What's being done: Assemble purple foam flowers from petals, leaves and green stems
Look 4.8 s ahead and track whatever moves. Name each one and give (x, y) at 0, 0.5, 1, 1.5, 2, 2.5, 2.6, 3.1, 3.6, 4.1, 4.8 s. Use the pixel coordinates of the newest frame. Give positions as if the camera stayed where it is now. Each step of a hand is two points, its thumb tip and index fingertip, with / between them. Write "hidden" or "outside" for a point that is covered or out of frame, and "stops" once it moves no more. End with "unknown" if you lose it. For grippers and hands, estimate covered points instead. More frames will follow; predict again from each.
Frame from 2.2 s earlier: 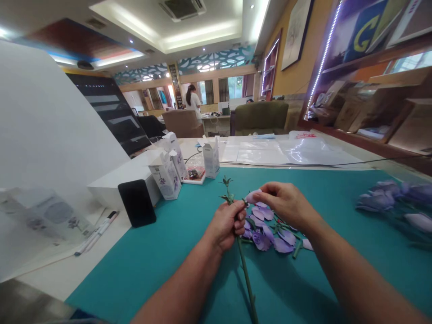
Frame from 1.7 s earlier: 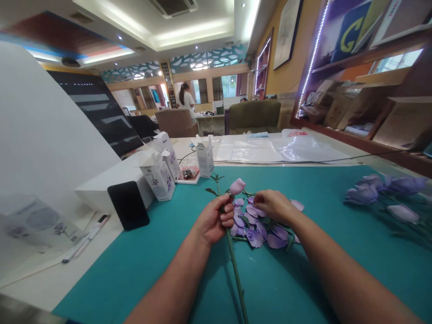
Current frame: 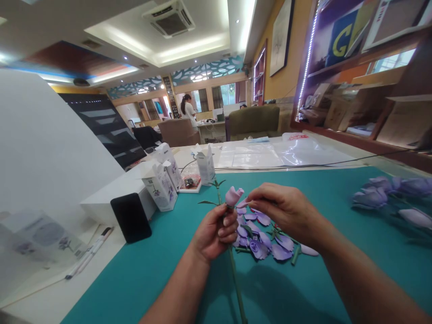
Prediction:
green stem with lilac bud: (231, 252) (231, 252) (232, 253) (223, 248) (221, 246) (221, 244) (222, 244) (222, 244) (224, 247) (229, 256) (235, 252)
small lilac petal: (243, 203) (242, 205) (242, 205) (229, 194) (228, 193) (228, 192) (229, 192) (230, 192) (232, 194) (247, 206) (288, 245)
small lilac petal: (301, 212) (301, 212) (301, 212) (301, 212) (301, 212) (301, 212) (301, 212) (301, 212) (301, 209) (272, 188) (266, 212)
left hand: (229, 206)/(230, 214) (231, 207)/(233, 214) (232, 206)/(231, 216) (217, 198)/(215, 209) (215, 198)/(214, 208) (215, 197)/(213, 208) (216, 197)/(214, 208) (218, 198)/(214, 209) (220, 200)/(217, 208) (232, 209)/(229, 219) (256, 229)/(246, 239)
right hand: (250, 201)/(247, 207) (250, 201)/(247, 208) (249, 203)/(246, 208) (255, 208)/(250, 210) (240, 215)/(235, 216) (286, 211)/(281, 213) (284, 224)/(281, 227) (263, 245)/(262, 243) (298, 203)/(300, 204) (272, 190)/(270, 194) (270, 207)/(269, 212)

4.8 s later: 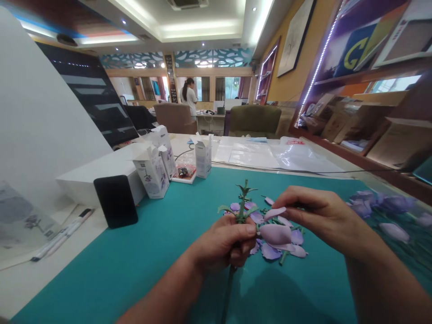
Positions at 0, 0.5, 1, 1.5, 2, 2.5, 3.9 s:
left hand: (261, 230)/(247, 238) (259, 230)/(246, 245) (259, 231)/(246, 247) (260, 232)/(246, 248) (261, 233)/(245, 249) (260, 233)/(245, 245) (247, 219)/(234, 237)
right hand: (277, 209)/(273, 214) (277, 212)/(273, 218) (279, 214)/(273, 219) (281, 214)/(274, 221) (280, 215)/(273, 221) (277, 212)/(270, 219) (254, 232)/(256, 206)

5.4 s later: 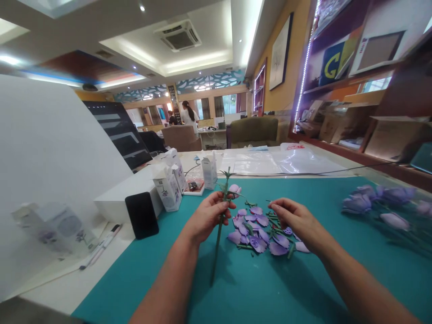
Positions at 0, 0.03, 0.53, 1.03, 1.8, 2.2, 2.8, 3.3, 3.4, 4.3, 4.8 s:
green stem with lilac bud: (220, 225) (217, 226) (184, 226) (183, 224) (182, 229) (182, 230) (182, 232) (184, 226) stops
round purple flower core: (288, 230) (288, 230) (288, 230) (288, 230) (288, 230) (288, 230) (288, 230) (288, 225) (288, 225) (240, 207) (235, 206)
left hand: (231, 203)/(231, 198) (229, 204)/(229, 198) (203, 216)/(208, 209) (199, 217)/(204, 209) (200, 221)/(201, 218) unknown
right hand: (269, 205)/(269, 210) (269, 206)/(269, 211) (272, 212)/(274, 217) (275, 211)/(276, 216) (287, 207)/(288, 212) (297, 204)/(297, 208) (291, 197)/(290, 201) (293, 232)/(284, 229) (293, 231)/(285, 230) (256, 214)/(254, 217) (260, 240)/(257, 242)

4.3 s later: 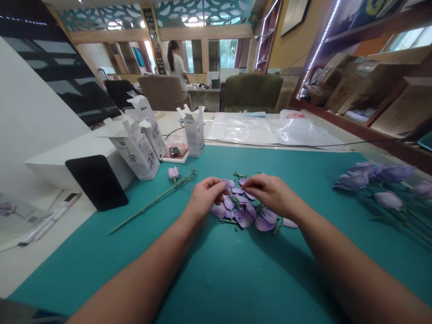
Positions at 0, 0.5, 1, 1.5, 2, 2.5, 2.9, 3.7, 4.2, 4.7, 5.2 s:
round purple flower core: (226, 184) (221, 182) (231, 190) (232, 190) (235, 190) (232, 189) (232, 189) (236, 190) stops
short green stem piece: hidden (238, 216) (238, 198) (236, 202) (235, 201) (236, 199) (235, 201) (236, 203) hidden hidden hidden
left hand: (230, 184)/(226, 188) (224, 181)/(220, 186) (236, 189)/(230, 190) (235, 190)/(237, 185) (234, 193)/(242, 190) (232, 186)/(231, 184) (232, 187)/(232, 186) (241, 198)/(239, 189) (241, 197)/(240, 189) stops
right hand: (245, 191)/(242, 194) (244, 217)/(241, 218) (239, 197)/(243, 196) (238, 195)/(236, 195) (239, 194)/(238, 197) (239, 193)/(241, 194) (238, 195)/(239, 198) (241, 193)/(243, 196) stops

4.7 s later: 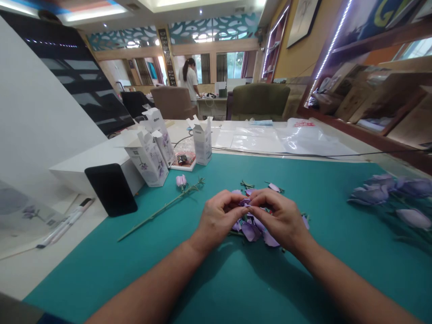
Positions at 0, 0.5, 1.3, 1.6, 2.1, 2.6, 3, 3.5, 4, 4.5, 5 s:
round purple flower core: (245, 203) (245, 204) (238, 196) (237, 197) (234, 196) (231, 193) (226, 190) (220, 189) (212, 196) hidden hidden
left hand: (250, 209)/(249, 203) (250, 209)/(249, 204) (243, 198)/(236, 198) (239, 196)/(235, 196) (234, 195)/(234, 194) (231, 192)/(230, 191) (225, 190)/(226, 187) (220, 187)/(220, 184) (219, 190)/(220, 189) (228, 204)/(227, 201) (226, 199)/(225, 203)
right hand: (249, 206)/(252, 211) (250, 207)/(252, 211) (258, 195)/(254, 196) (261, 199)/(257, 201) (251, 240)/(249, 232) (263, 210)/(264, 213) (296, 192)/(288, 193) (242, 210)/(231, 203) (237, 200)/(234, 200) (232, 198)/(230, 200) (235, 195)/(235, 195)

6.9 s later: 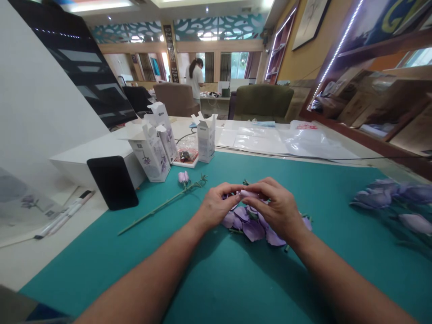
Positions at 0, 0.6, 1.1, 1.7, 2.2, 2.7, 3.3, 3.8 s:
small lilac petal: (248, 193) (249, 193) (248, 194) (249, 193) (250, 195) (246, 196) (250, 204) (244, 198)
left hand: (243, 197)/(247, 190) (248, 198)/(247, 190) (245, 195)/(242, 191) (251, 198)/(246, 192) (250, 198)/(247, 196) (247, 199)/(248, 199) (249, 207)/(248, 210) (248, 202)/(243, 200)
right hand: (244, 196)/(243, 192) (246, 195)/(243, 191) (244, 198)/(242, 189) (245, 196)/(245, 193) (247, 195)/(247, 196) (247, 197)/(245, 195) (249, 205)/(248, 208) (243, 202)/(245, 205)

